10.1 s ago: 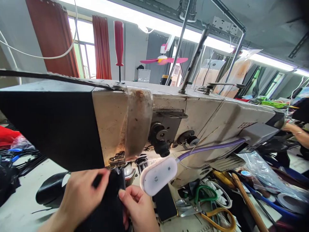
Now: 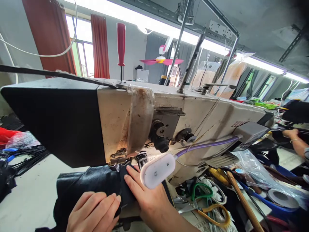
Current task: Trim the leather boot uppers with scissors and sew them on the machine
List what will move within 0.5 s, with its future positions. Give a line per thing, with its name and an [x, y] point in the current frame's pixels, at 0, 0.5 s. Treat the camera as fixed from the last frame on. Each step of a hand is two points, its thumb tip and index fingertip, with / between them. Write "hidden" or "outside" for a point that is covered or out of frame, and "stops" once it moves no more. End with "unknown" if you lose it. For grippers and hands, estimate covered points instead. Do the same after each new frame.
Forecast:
black leather boot upper: [99, 187] [95, 181]
left hand: [113, 204]/[117, 200] [113, 190]/[120, 186]
right hand: [135, 186]/[125, 178] [138, 178]/[125, 167]

